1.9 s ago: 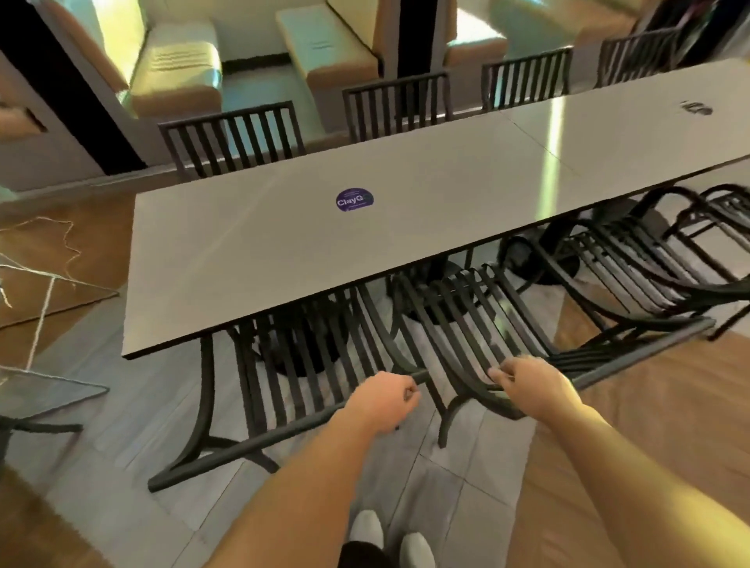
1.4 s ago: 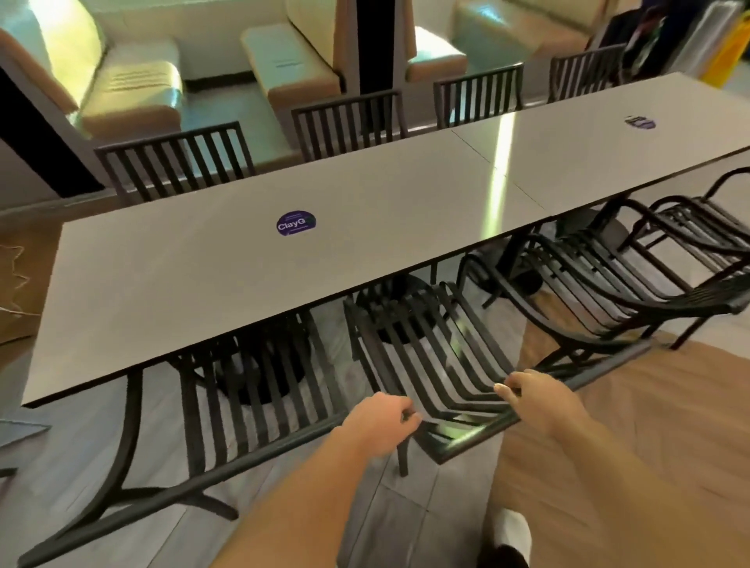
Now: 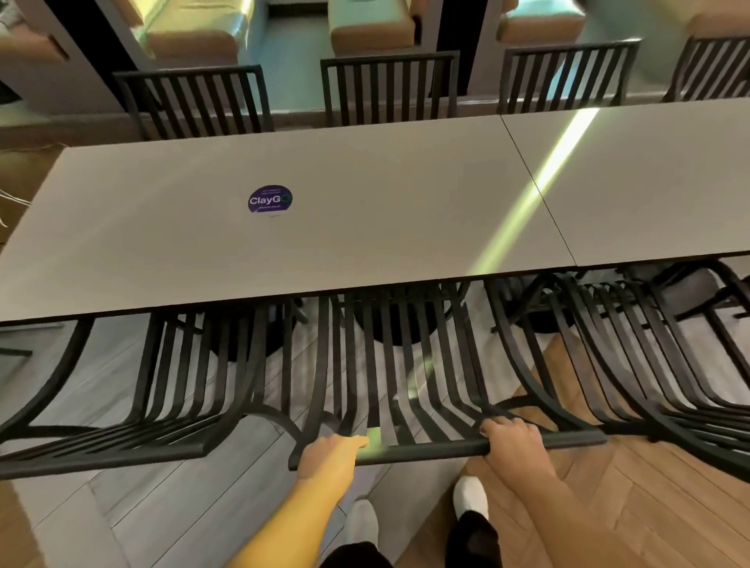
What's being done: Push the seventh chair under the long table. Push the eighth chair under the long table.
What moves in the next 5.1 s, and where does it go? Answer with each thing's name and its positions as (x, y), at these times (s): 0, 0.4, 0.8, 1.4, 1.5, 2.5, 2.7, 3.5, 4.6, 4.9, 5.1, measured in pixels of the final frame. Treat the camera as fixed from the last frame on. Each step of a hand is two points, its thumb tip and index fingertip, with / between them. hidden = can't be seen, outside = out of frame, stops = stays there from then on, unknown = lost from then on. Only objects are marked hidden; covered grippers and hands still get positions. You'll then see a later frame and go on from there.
black slatted metal armchair: (412, 381) (422, 367) (427, 366) (432, 364) (430, 366) (425, 362) (428, 359) stops
black slatted metal armchair: (656, 369) (656, 369) (656, 369) (656, 369) (656, 369) (656, 369) (656, 369) (656, 369) (656, 369) (656, 369) (640, 373)
left hand: (343, 454)/(365, 432) (397, 420)/(366, 441) (384, 429)/(384, 421) (381, 431)/(406, 407) (383, 429)/(396, 411) (402, 439)/(391, 407) (445, 421)/(420, 383) (582, 365)/(574, 358) outside outside outside
right hand: (485, 446)/(476, 427) (504, 412)/(492, 397) (508, 405)/(491, 398) (518, 405)/(501, 399) (512, 406)/(497, 400) (494, 429)/(489, 410) (508, 397)/(512, 396) (679, 381)/(678, 389) outside outside outside

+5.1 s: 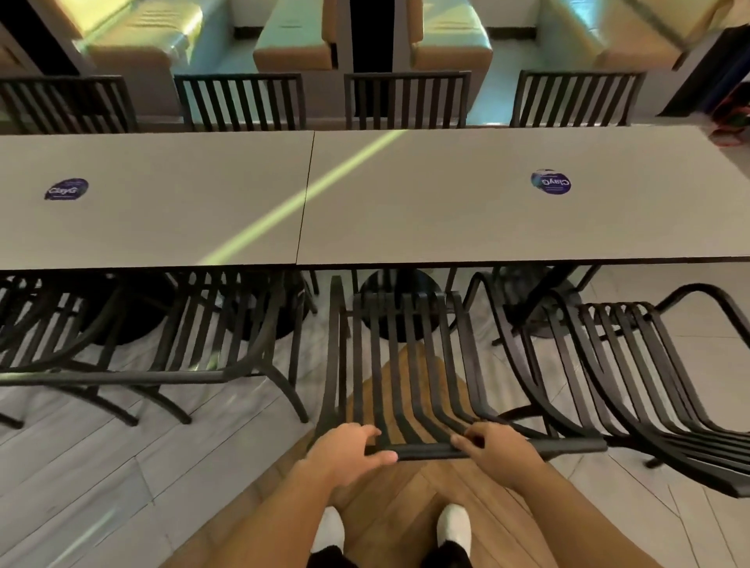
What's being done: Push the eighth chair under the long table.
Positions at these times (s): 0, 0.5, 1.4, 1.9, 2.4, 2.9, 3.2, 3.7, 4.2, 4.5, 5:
black slatted metal armchair: (410, 375) (417, 380) (417, 349) (424, 349) (425, 347) (429, 335) stops
left hand: (396, 452)/(381, 430) (383, 453)/(392, 433) (383, 388)/(390, 380) (399, 389)/(401, 378) (398, 389)/(403, 379) (472, 348)/(452, 343) (526, 339)/(511, 342) (675, 388)/(653, 393) outside/(743, 405) outside outside
right hand: (451, 440)/(460, 447) (504, 451)/(502, 446) (498, 380)/(493, 379) (508, 379)/(503, 379) (507, 378)/(504, 379) (521, 343)/(525, 355) (591, 347)/(594, 357) (740, 395)/(738, 402) outside outside outside

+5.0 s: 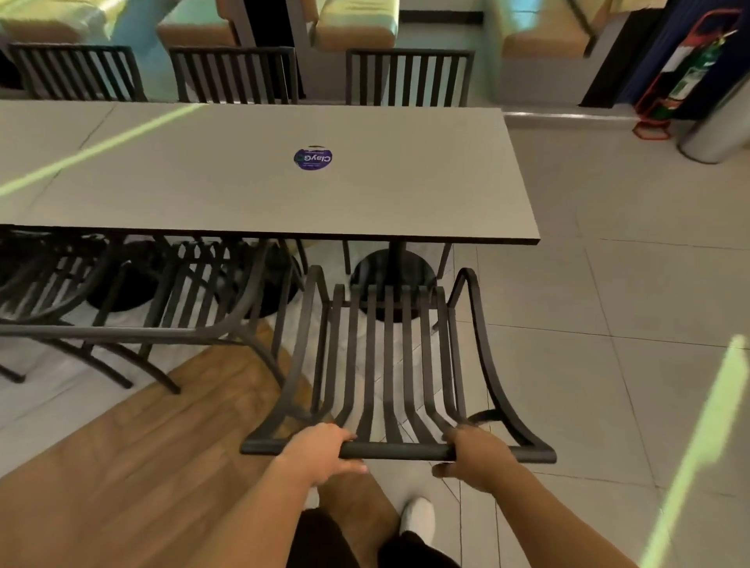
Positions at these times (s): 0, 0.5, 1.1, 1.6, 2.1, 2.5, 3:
black slatted metal armchair: (390, 369) (388, 355) (389, 328) (395, 326) stops
left hand: (365, 462)/(358, 435) (333, 416)/(353, 398) (337, 352)/(353, 343) (348, 346)/(364, 336) (356, 347)/(375, 335) stops
right hand: (430, 469)/(442, 443) (447, 423)/(447, 419) (440, 361)/(438, 358) (449, 351)/(446, 347) (460, 352)/(457, 347) stops

